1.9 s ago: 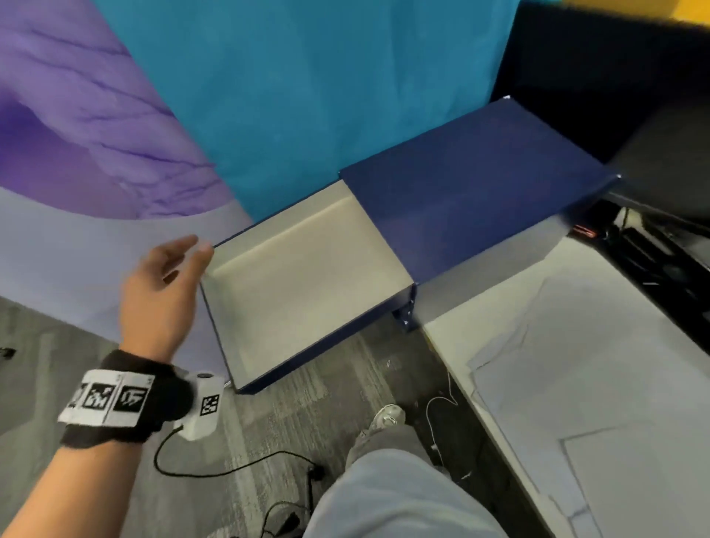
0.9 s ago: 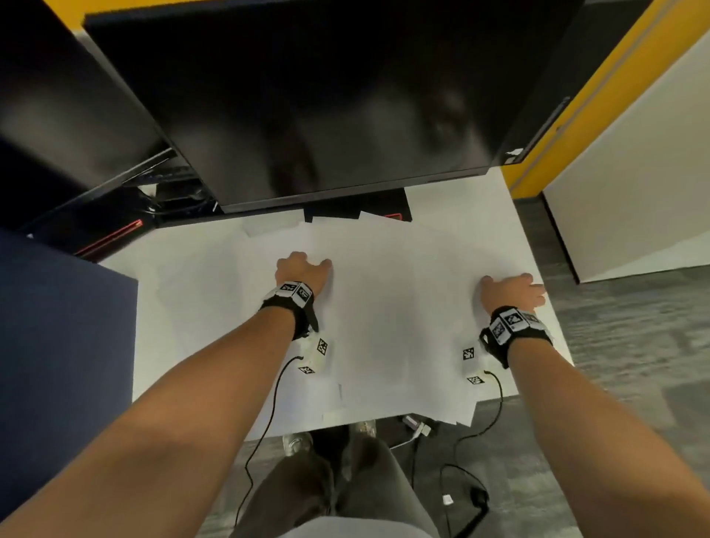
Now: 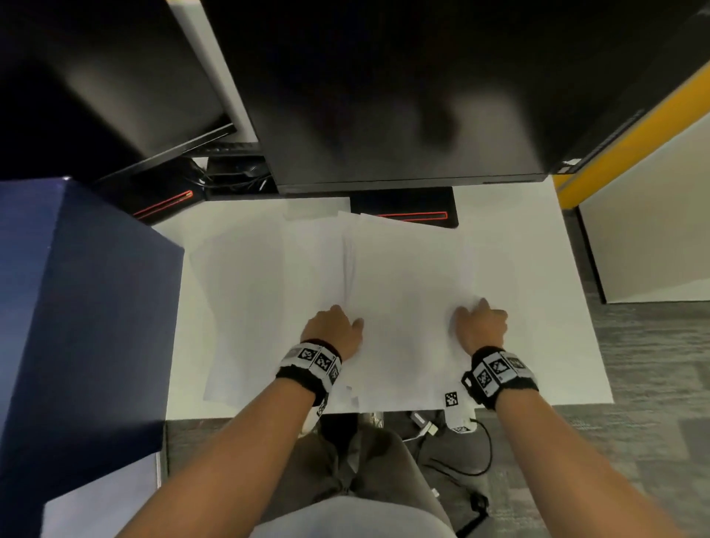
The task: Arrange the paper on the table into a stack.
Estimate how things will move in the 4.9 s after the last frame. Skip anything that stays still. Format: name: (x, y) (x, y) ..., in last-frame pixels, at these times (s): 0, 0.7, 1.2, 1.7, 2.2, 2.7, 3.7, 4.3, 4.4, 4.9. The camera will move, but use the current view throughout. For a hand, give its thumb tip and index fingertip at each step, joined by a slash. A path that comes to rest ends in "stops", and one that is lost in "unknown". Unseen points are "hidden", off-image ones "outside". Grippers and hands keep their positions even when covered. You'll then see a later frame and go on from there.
stack of white paper sheets: (383, 311) (354, 309) (321, 303) (211, 202) (286, 192) (359, 316) (344, 317) (229, 221) (269, 239) (342, 320)
left hand: (358, 318)/(339, 321) (270, 286)/(220, 294) (218, 253)/(217, 246) (120, 192)/(122, 182) (166, 157)/(165, 144) (314, 290)/(300, 282) (297, 296)/(287, 290) (172, 246)/(167, 235) (212, 250)/(209, 244) (268, 289)/(233, 287)
right hand: (463, 309)/(479, 307) (434, 283)/(463, 279) (387, 277)/(411, 256) (277, 257)/(310, 213) (362, 228)/(341, 223) (434, 303)/(451, 299) (376, 321)/(426, 294) (319, 266)/(347, 235) (311, 254)/(327, 236) (426, 297)/(461, 299)

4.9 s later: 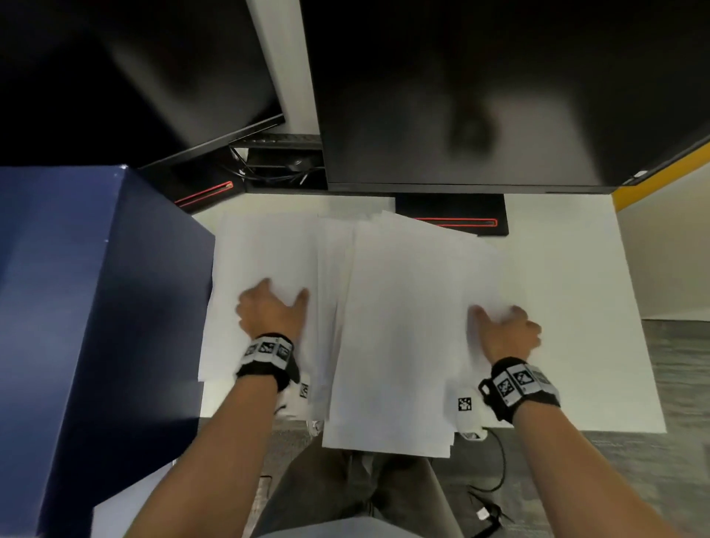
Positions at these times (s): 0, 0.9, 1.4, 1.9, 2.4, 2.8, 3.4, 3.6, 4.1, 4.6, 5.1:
stack of white paper sheets: (383, 327) (360, 318) (371, 328) (370, 330) (367, 325) (360, 324) (362, 332) (361, 334) (356, 315) (353, 306) (346, 309)
left hand: (309, 290)/(271, 286) (261, 275)/(254, 294) (316, 308)/(303, 308) (295, 285)/(287, 288) (298, 246)/(291, 262) (289, 291)/(301, 299) (313, 370)/(298, 360) (310, 357)/(286, 344) (299, 267)/(283, 270) (294, 234)/(297, 237) (281, 261)/(285, 270)
right hand: (474, 309)/(509, 313) (401, 303)/(426, 287) (415, 310)/(430, 303) (423, 300)/(461, 293) (428, 262)/(438, 275) (414, 295)/(421, 302) (426, 376)/(439, 384) (424, 372)/(438, 393) (420, 277)/(427, 287) (402, 248)/(403, 256) (423, 288)/(423, 291)

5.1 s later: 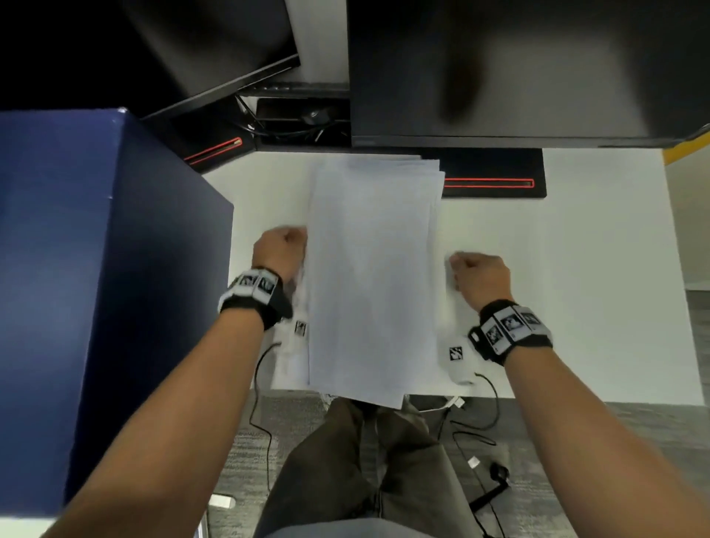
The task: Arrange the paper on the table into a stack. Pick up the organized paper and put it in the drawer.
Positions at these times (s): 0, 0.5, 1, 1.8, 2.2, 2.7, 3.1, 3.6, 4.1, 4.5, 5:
stack of white paper sheets: (369, 277) (372, 283) (369, 287) (362, 293) (378, 227) (441, 184) (445, 176) (436, 222) (444, 236) (441, 190) (449, 215)
left hand: (300, 225)/(303, 235) (309, 323)/(302, 320) (302, 321)/(307, 346) (345, 268)/(330, 262) (330, 253)/(324, 225) (367, 230)/(347, 203) (357, 193)/(347, 180) (375, 225)/(360, 215) (360, 153)/(333, 133) (379, 179)/(360, 179) (385, 207)/(371, 182)
right hand: (453, 255)/(451, 258) (452, 321)/(448, 312) (449, 311)/(444, 328) (386, 270)/(408, 261) (419, 252)/(416, 226) (475, 227)/(502, 198) (508, 200)/(543, 185) (486, 227)/(501, 211) (582, 132)/(556, 161) (490, 199)/(531, 161) (503, 224)/(537, 207)

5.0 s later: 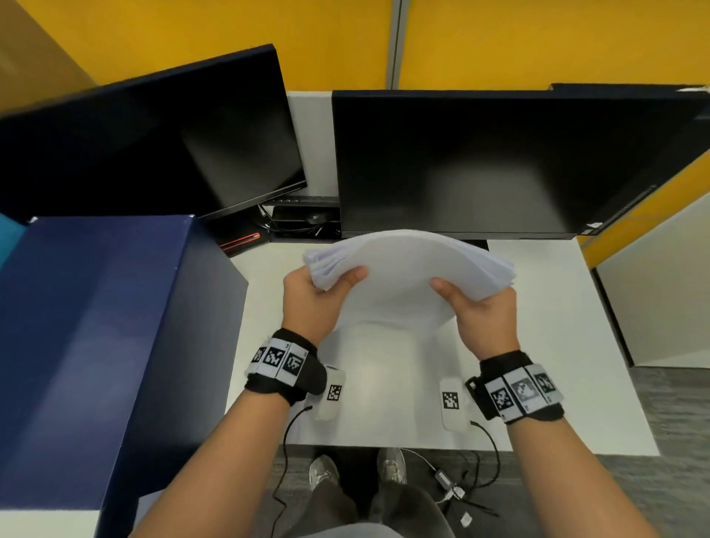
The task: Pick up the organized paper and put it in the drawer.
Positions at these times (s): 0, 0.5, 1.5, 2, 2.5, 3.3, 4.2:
stack of white paper sheets: (399, 277) (404, 278) (396, 280) (403, 301) (415, 287) (408, 290) (401, 290)
left hand: (358, 273)/(350, 258) (359, 277)/(351, 260) (358, 261)/(344, 276) (316, 294)/(293, 244) (357, 307)/(342, 283) (339, 293)/(334, 290) (341, 291)/(333, 282)
right hand: (436, 284)/(450, 271) (442, 279)/(452, 263) (459, 270)/(472, 263) (471, 289)/(479, 276) (464, 311)/(478, 295) (468, 305)/(475, 294) (454, 313)/(467, 289)

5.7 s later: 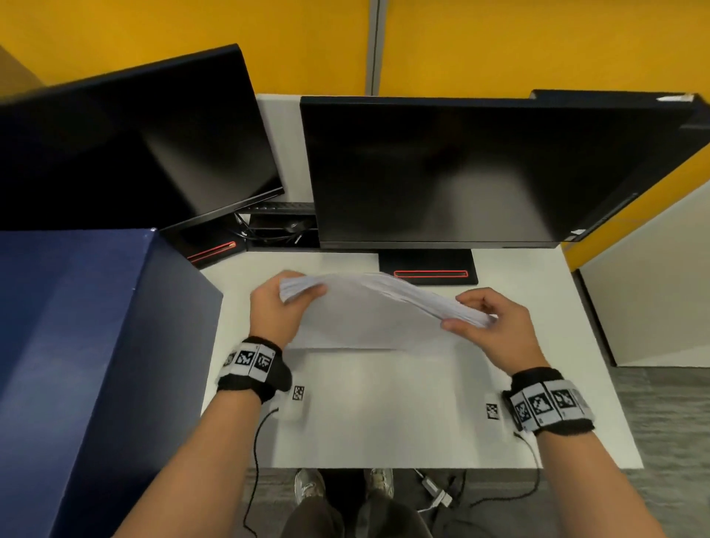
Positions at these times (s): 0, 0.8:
left hand: (324, 287)/(311, 283) (345, 330)/(331, 312)
right hand: (444, 317)/(457, 302) (437, 318)/(437, 313)

